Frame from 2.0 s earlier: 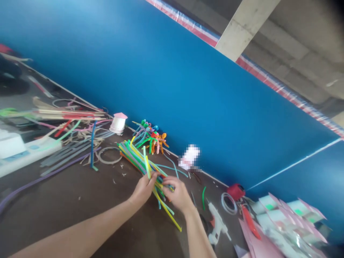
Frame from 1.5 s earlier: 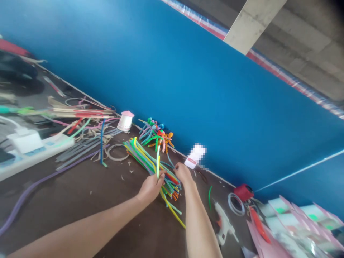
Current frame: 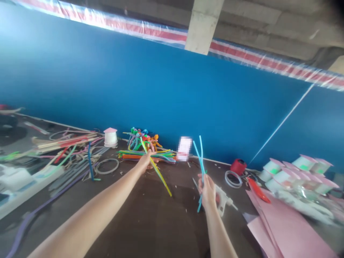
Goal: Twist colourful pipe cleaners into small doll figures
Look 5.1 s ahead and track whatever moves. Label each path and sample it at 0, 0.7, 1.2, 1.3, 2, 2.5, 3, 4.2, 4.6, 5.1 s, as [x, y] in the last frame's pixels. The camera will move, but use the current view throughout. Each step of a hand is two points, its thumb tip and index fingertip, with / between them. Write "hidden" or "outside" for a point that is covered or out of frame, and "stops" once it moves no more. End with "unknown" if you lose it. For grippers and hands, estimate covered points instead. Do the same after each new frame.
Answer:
pair of light blue pipe cleaners: [203, 173] [187, 175] [166, 188] [166, 189] [163, 194] [163, 185] [161, 182] [164, 193] stops
yellow and mint pipe cleaner pair: [154, 165] [154, 175] stops
left hand: [152, 148]/[155, 153] [164, 174]/[165, 172] [164, 179]/[165, 180] [164, 179]/[165, 181] [159, 176]/[162, 173] [152, 169]/[153, 169] [145, 167]/[146, 166] [166, 183]/[163, 189] [168, 190]/[168, 194] [165, 183]/[164, 187]
right hand: [204, 174]/[199, 176] [189, 177]/[185, 179] [168, 192]/[164, 198] [167, 192]/[163, 200] [166, 202]/[161, 212] [170, 195]/[167, 204] [174, 195]/[169, 200] [163, 200]/[162, 205] [163, 198]/[163, 205] [166, 192]/[166, 201]

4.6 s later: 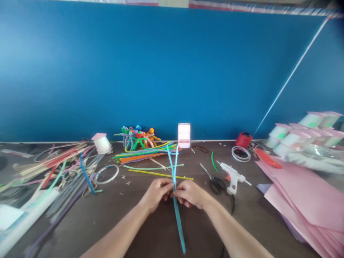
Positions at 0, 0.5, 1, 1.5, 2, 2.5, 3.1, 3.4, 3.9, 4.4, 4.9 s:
pair of light blue pipe cleaners: [175, 188] [175, 189] [173, 177] [172, 180] [172, 181] [172, 180] [175, 186] stops
left hand: [176, 184]/[177, 187] [171, 178]/[171, 181] [171, 179]/[171, 180] [172, 180]/[172, 181] [172, 181]/[170, 182] [172, 181]/[170, 183] [176, 185]/[175, 188] [177, 186]/[177, 189] [177, 187]/[177, 190] [177, 187]/[177, 184] [176, 186]/[176, 185]
right hand: [173, 193]/[174, 200] [174, 186]/[177, 195] [177, 182]/[173, 178] [176, 185]/[170, 184] [176, 185]/[170, 184] [177, 181]/[175, 188] [175, 185]/[177, 187] [176, 185]/[177, 186] [176, 184]/[177, 186] stops

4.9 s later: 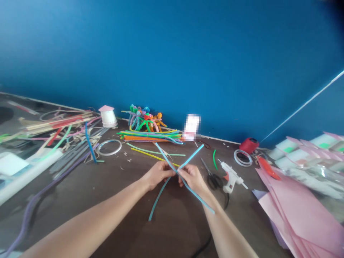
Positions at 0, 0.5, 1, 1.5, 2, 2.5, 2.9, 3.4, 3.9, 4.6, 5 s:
pair of light blue pipe cleaners: [177, 171] [176, 171] [175, 171] [174, 172] [174, 171] [172, 171] [174, 175] [174, 180] [177, 174] stops
left hand: [177, 173]/[176, 172] [176, 173]/[176, 172] [172, 173]/[173, 170] [173, 174]/[174, 169] [173, 173]/[173, 170] [171, 171]/[170, 171] [171, 177]/[172, 177] [174, 183]/[173, 182] [177, 176]/[176, 178] stops
right hand: [178, 169]/[179, 175] [178, 171]/[178, 174] [178, 174]/[175, 174] [175, 176]/[175, 174] [177, 174]/[176, 173] [176, 176]/[173, 174] [172, 181]/[174, 179] [172, 184]/[178, 182] [175, 176]/[180, 178] [177, 175]/[175, 172] [179, 176]/[175, 176]

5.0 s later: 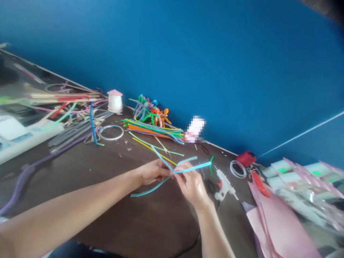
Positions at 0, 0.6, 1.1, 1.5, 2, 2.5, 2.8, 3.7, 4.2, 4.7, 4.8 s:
left hand: [175, 175]/[173, 176] [174, 168]/[175, 170] [174, 168]/[177, 168] [172, 168]/[175, 169] [172, 169]/[175, 171] [173, 168]/[175, 167] [172, 165]/[173, 166] [169, 168]/[173, 169] [168, 168]/[171, 172] [170, 166]/[172, 165] [169, 166]/[172, 165]
right hand: [178, 174]/[173, 174] [179, 169]/[177, 173] [177, 169]/[176, 172] [176, 169]/[176, 173] [175, 169]/[174, 174] [174, 170]/[173, 173] [173, 168]/[172, 171] [176, 169]/[172, 166] [176, 170]/[174, 172] [178, 169]/[175, 165] [176, 169]/[174, 165]

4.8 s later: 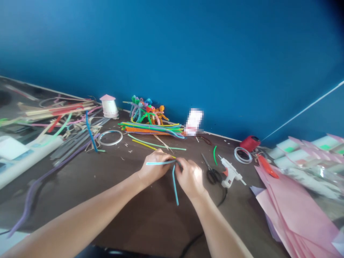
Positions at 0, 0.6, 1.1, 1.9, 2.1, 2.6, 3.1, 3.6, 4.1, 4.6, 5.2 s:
left hand: [171, 161]/[174, 161] [173, 163]/[176, 163] [170, 163]/[175, 162] [168, 152]/[171, 148] [179, 163]/[180, 157] [175, 163]/[177, 162] [175, 164]/[175, 167] [175, 161]/[174, 163] stops

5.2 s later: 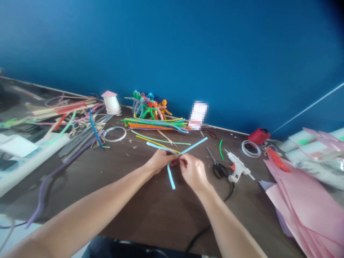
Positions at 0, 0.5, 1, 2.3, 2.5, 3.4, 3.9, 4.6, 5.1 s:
pair of light blue pipe cleaners: [178, 157] [180, 157] [178, 160] [180, 160] [182, 157] [181, 161] [188, 161] [180, 152] [177, 148]
left hand: [180, 156]/[179, 157] [181, 158]/[180, 160] [180, 159]/[178, 160] [180, 158]/[183, 156] [179, 155]/[183, 147] [187, 167]/[190, 155] [198, 175]/[196, 143] [185, 152]/[188, 147] [181, 147]/[187, 146]
right hand: [182, 161]/[178, 161] [183, 157]/[181, 158] [182, 158]/[181, 162] [183, 157]/[184, 160] [186, 154]/[184, 156] [188, 160]/[184, 153] [195, 158]/[193, 148] [190, 150]/[189, 149] [180, 163]/[182, 149]

